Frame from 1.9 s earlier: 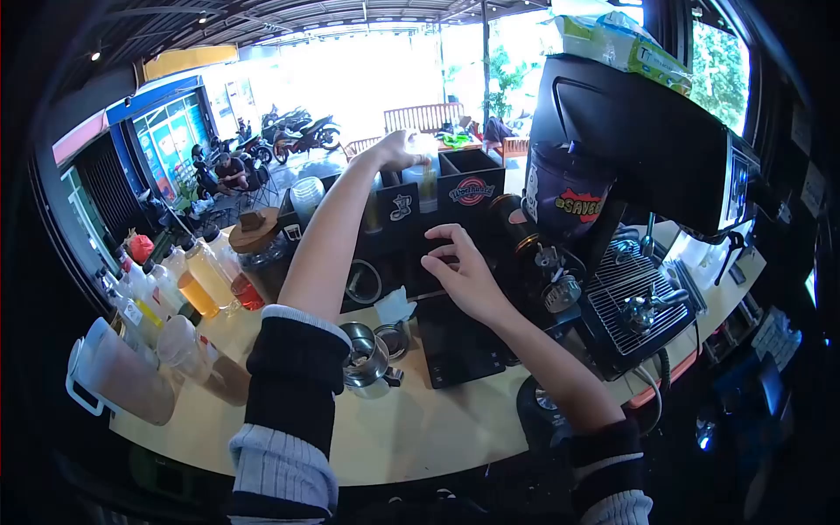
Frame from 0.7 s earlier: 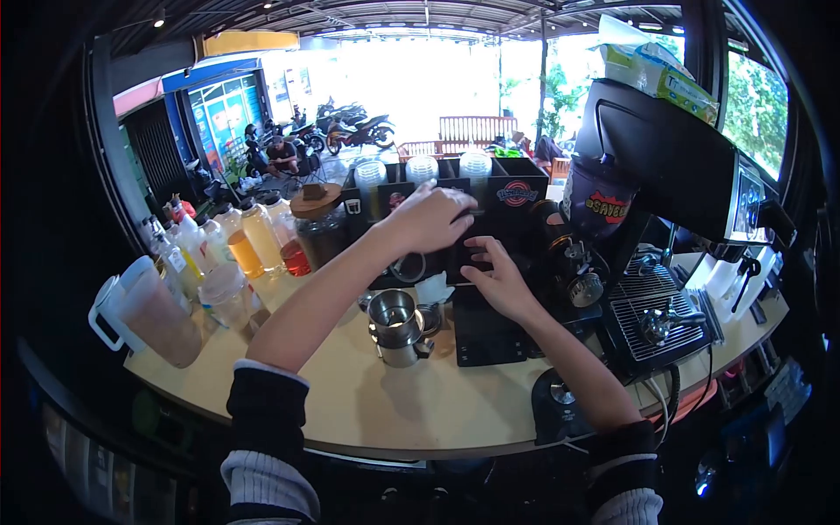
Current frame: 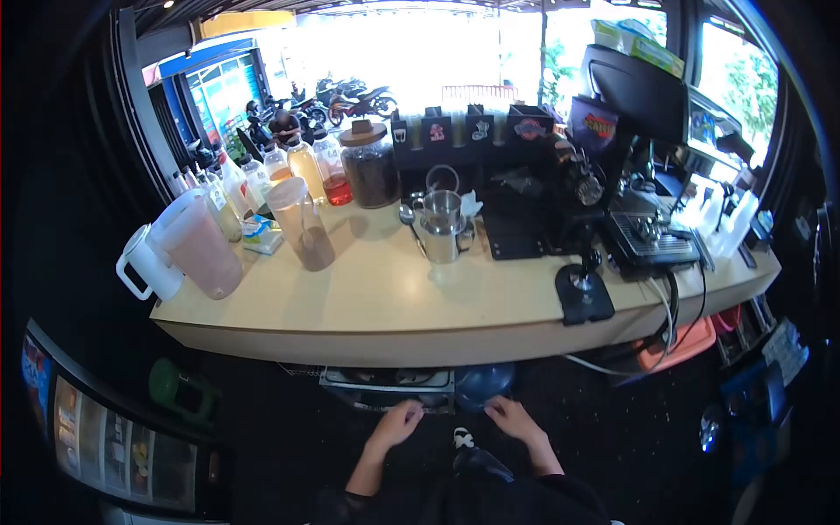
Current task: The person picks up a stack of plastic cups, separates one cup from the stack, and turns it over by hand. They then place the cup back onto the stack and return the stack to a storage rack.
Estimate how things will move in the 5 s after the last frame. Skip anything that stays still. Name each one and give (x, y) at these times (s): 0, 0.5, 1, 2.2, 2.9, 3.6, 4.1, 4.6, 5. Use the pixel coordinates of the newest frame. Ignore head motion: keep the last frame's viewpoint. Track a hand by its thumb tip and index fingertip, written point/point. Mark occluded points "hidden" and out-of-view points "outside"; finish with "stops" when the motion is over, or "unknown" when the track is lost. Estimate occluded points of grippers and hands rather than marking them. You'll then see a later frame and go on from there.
tall stack of clear plastic cups: (735, 223) (735, 223) (735, 223) (735, 223) (735, 223) (736, 220) (742, 222) (767, 268) (769, 341)
left hand: (420, 418)/(418, 414) (398, 506)/(392, 504) (558, 477)/(551, 475) (704, 370)/(697, 370) (745, 257)/(737, 244) (741, 261)/(731, 240) (743, 260)/(737, 243) (771, 301)/(755, 287) (773, 354)/(757, 354)
right hand: (492, 414)/(494, 411) outside outside (727, 400)/(725, 402) (734, 257)/(735, 236) (735, 252)/(733, 227) (740, 256)/(738, 234) (769, 305)/(756, 279) (765, 366)/(756, 344)

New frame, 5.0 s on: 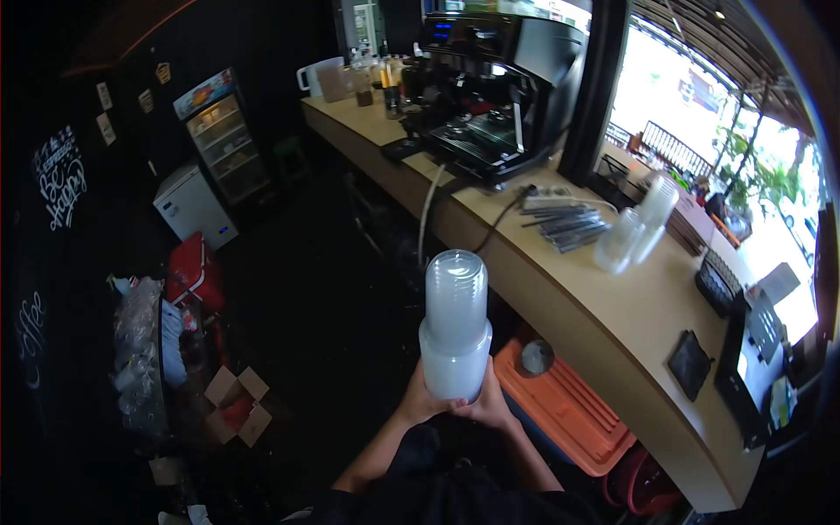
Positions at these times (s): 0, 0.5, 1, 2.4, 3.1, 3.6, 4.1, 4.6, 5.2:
tall stack of clear plastic cups: (455, 331) (281, 262) (292, 191) (361, 83) (356, 79) (349, 77) (352, 84) (344, 64) (344, 64)
left hand: (465, 403)/(448, 344) (307, 318)/(294, 284) (306, 231)/(300, 214) (365, 108)/(363, 97) (362, 101)/(363, 87) (361, 97)/(367, 87) (362, 100)/(368, 88) (353, 81)/(353, 74) (354, 70)/(371, 66)
right hand: (448, 404)/(473, 347) (302, 327)/(307, 276) (300, 240)/(311, 206) (348, 119)/(359, 107) (351, 96)/(367, 82) (352, 89)/(372, 72) (352, 77)/(368, 67) (355, 72)/(374, 67) (375, 81)/(377, 81)

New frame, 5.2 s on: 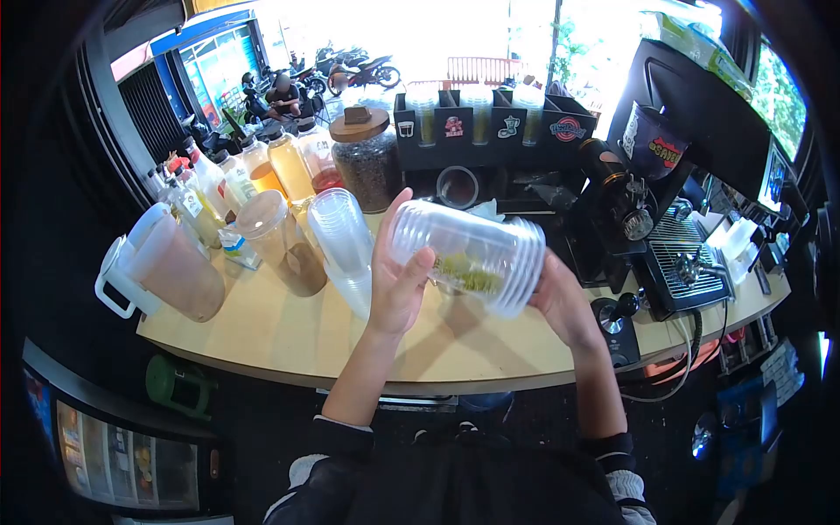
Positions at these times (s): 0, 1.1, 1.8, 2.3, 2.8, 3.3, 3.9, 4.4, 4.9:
short stack of clear printed cups: (466, 257) (455, 267) (431, 266) (424, 148) (484, 54) (476, 85) (480, 88) stops
left hand: (430, 256)/(413, 195) (431, 290)/(409, 247) (404, 292)/(353, 218) (411, 155)/(365, 106) (494, 51)/(461, 12) (488, 87)/(469, 57) (494, 96)/(470, 61) (477, 114)/(475, 94) (355, 294)/(293, 255)
right hand: (546, 261)/(517, 249) (509, 303)/(504, 288) (487, 305)/(483, 284) (464, 197)/(474, 180) (518, 144)/(525, 115) (529, 170)/(528, 136) (519, 187)/(516, 155) (430, 202)/(425, 162) (349, 288)/(371, 201)

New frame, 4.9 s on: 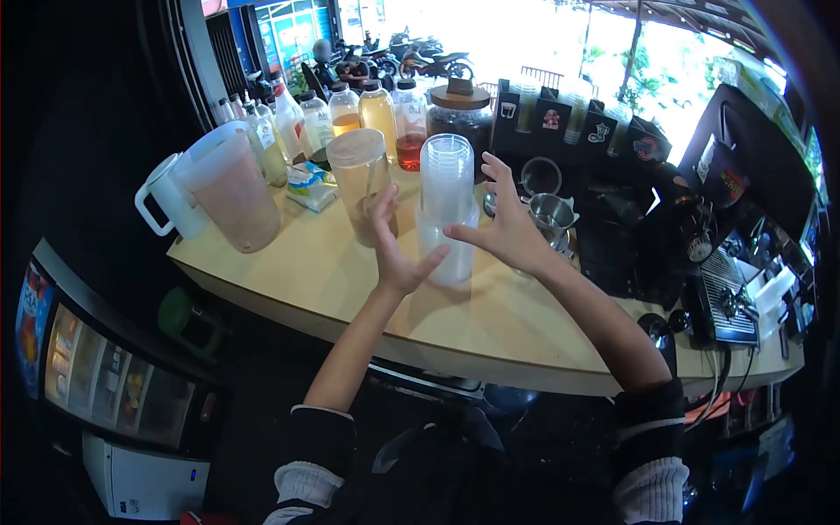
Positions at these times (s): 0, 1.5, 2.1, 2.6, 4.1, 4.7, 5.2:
tall stack of clear plastic cups: (446, 213) (444, 224) (444, 237) (450, 216) stops
short stack of clear printed cups: hidden (448, 188) (454, 148) (511, 219) (486, 275) (474, 287) (482, 285)
left hand: (449, 242)/(394, 187) (467, 258)/(428, 209) (466, 263)/(425, 213) (425, 263)/(379, 211) (459, 280)/(437, 244) (454, 309)/(417, 255) (452, 292)/(439, 258)
right hand: (449, 231)/(487, 156) (438, 249)/(466, 181) (440, 210)/(464, 154) (531, 300)/(498, 237) (539, 311)/(534, 297) (535, 315)/(528, 305) (531, 314)/(523, 302)

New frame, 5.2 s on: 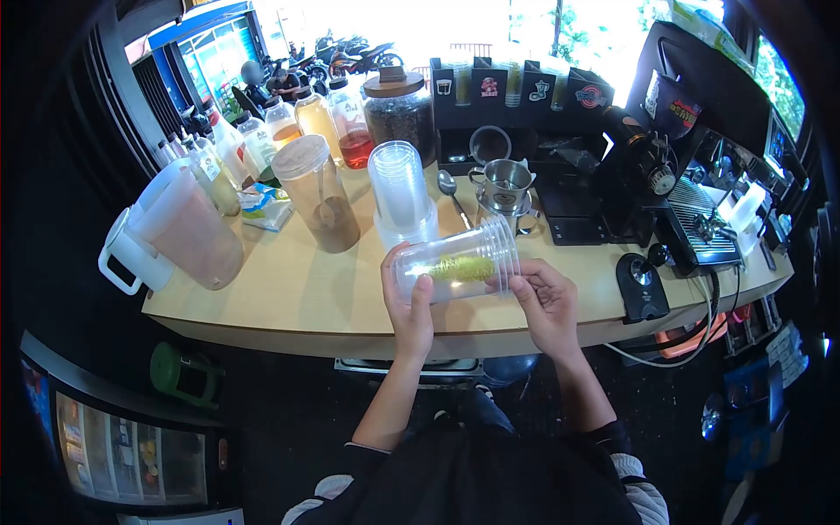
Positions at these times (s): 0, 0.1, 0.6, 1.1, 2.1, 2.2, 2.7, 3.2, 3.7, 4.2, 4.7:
tall stack of clear plastic cups: (400, 194) (400, 194) (400, 194) (400, 194) (400, 194) (400, 194) (400, 194) (400, 194) (400, 194) (404, 219) (404, 225)
short stack of clear printed cups: (455, 262) (457, 261) (468, 249) (476, 82) (461, 39) (461, 41) (459, 53) stops
left hand: (427, 276)/(406, 246) (429, 274)/(408, 246) (446, 270)/(407, 231) (472, 78)/(404, 34) (471, 31)/(447, 6) (472, 32)/(448, 10) (469, 68)/(451, 44) (477, 45)/(456, 9) (415, 146)/(391, 105) (427, 258)/(380, 218) (424, 259)/(380, 219)
right hand: (511, 280)/(501, 270) (513, 278)/(503, 269) (529, 260)/(517, 251) (514, 144)/(507, 137) (520, 88)/(517, 67) (518, 90)/(515, 69) (520, 99)/(515, 78) (518, 103)/(512, 79) (419, 214)/(427, 141) (402, 250)/(410, 178) (403, 248)/(412, 181)

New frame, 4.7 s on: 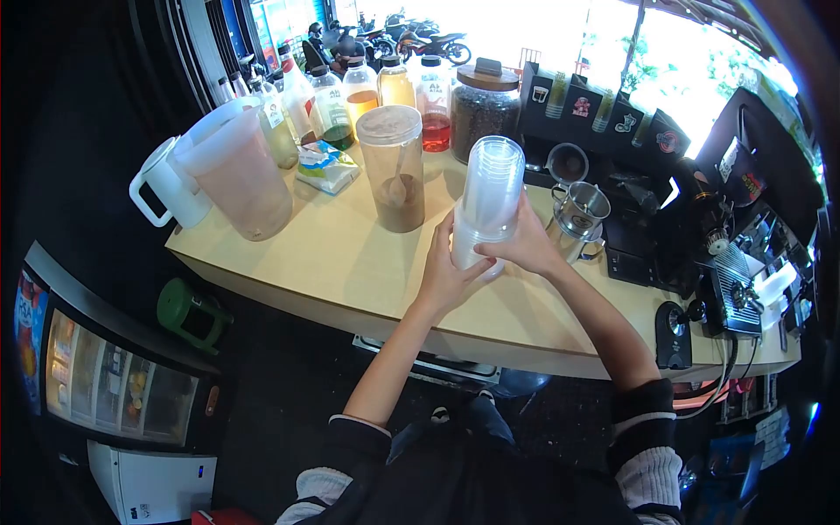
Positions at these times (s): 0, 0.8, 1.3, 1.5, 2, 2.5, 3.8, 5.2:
tall stack of clear plastic cups: (482, 223) (484, 228) (482, 235) (487, 227) (517, 195) stops
short stack of clear printed cups: (491, 188) (494, 190) (506, 160) (530, 130) (579, 234) (517, 236) (529, 258) (527, 252)
left hand: (493, 262)/(458, 210) (489, 258)/(457, 213) (492, 259)/(458, 215) (489, 260)/(454, 215) (504, 255)/(478, 182) (495, 242)/(464, 195) (501, 285)/(463, 227) (499, 269)/(471, 233)
right hand: (481, 247)/(501, 182) (481, 249)/(502, 186) (484, 223)/(508, 158) (502, 201)/(527, 133) (636, 286)/(552, 242) (619, 252)/(588, 237) (607, 248)/(592, 224) (588, 252)/(583, 218)

